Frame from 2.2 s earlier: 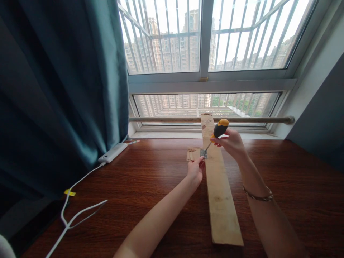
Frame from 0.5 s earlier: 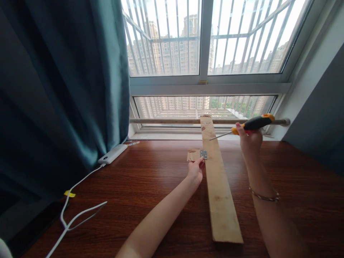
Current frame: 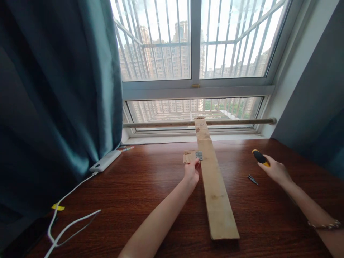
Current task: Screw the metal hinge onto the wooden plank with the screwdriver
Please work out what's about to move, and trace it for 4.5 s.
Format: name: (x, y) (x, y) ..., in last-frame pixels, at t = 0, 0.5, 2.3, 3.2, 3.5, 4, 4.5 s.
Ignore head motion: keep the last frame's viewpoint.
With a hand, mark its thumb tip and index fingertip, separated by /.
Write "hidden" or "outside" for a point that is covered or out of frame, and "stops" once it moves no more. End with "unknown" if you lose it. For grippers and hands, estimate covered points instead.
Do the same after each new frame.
black and yellow screwdriver: (267, 164) (271, 172) (263, 171) stops
small metal screw: (253, 178) (253, 178) hidden (249, 168) (215, 160) (202, 158) (202, 158)
right hand: (259, 162)/(261, 156) (262, 171)/(262, 165) unknown

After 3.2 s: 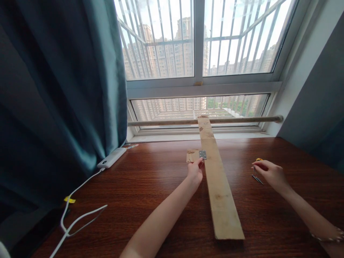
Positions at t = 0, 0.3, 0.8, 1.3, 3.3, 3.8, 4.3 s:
black and yellow screwdriver: (262, 162) (262, 162) (262, 162) (262, 162) (231, 138) (223, 141) (218, 142)
small metal screw: (253, 167) (218, 158) (205, 156) stops
right hand: (254, 166)/(253, 165) (218, 154)/(218, 153) (206, 154)/(204, 153) (206, 155)/(204, 158) (238, 133)/(245, 131) (229, 136)/(236, 133) (221, 141)/(232, 138)

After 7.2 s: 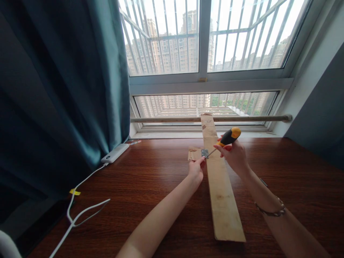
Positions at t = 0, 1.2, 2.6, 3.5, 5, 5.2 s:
black and yellow screwdriver: (221, 143) (221, 143) (220, 144) (277, 152) (282, 175) (282, 175)
right hand: (215, 144)/(220, 142) (215, 145)/(226, 143) (218, 146)/(223, 142) (262, 147)/(268, 149) (273, 171)/(276, 166) (273, 171)/(277, 167)

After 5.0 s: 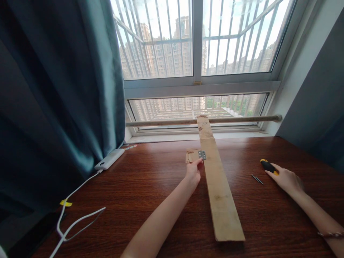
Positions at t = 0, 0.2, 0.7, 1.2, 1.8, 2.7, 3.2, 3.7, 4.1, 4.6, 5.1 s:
small metal screw: (256, 178) (256, 178) (256, 178) (256, 178) (255, 177) (259, 175) (213, 153) (203, 153) stops
right hand: (267, 169)/(270, 164) (268, 170)/(272, 165) (267, 171)/(272, 167) (265, 169)/(266, 166) (257, 175)/(255, 177) (259, 170)/(259, 173) (214, 151)/(213, 150) (204, 151)/(202, 151) (203, 151)/(200, 152) (201, 151)/(199, 154) (201, 151)/(197, 152)

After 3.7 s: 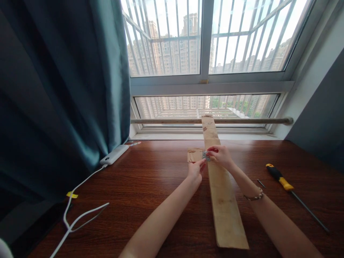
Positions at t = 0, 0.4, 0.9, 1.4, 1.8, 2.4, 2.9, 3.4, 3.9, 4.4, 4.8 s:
black and yellow screwdriver: (285, 183) (285, 183) (285, 183) (285, 183) (285, 183) (285, 183) (285, 183) (285, 183) (283, 179) (268, 139) (225, 138)
right hand: (208, 152)/(206, 152) (207, 152)/(204, 153) (205, 152)/(203, 154) (205, 152)/(200, 152) (204, 152)/(200, 152) (206, 151)/(203, 153) (204, 151)/(205, 155) (222, 151)/(223, 149) (277, 179)/(281, 181) (267, 129)/(268, 133) (228, 132)/(231, 132)

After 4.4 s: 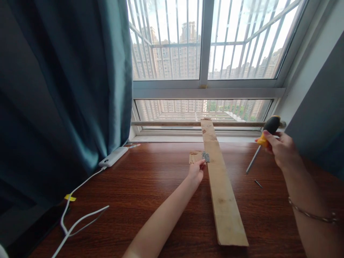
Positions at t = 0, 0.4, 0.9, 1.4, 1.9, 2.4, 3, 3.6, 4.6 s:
black and yellow screwdriver: (264, 140) (228, 138) (227, 138) (223, 139) (223, 141) stops
right hand: (263, 131)/(264, 135) (228, 134)/(230, 134) (227, 135)/(231, 135) (221, 138)/(229, 136) (219, 141)/(225, 135) (217, 141)/(225, 139) (218, 143)/(223, 137) (219, 142)/(222, 138) (216, 143)/(223, 143)

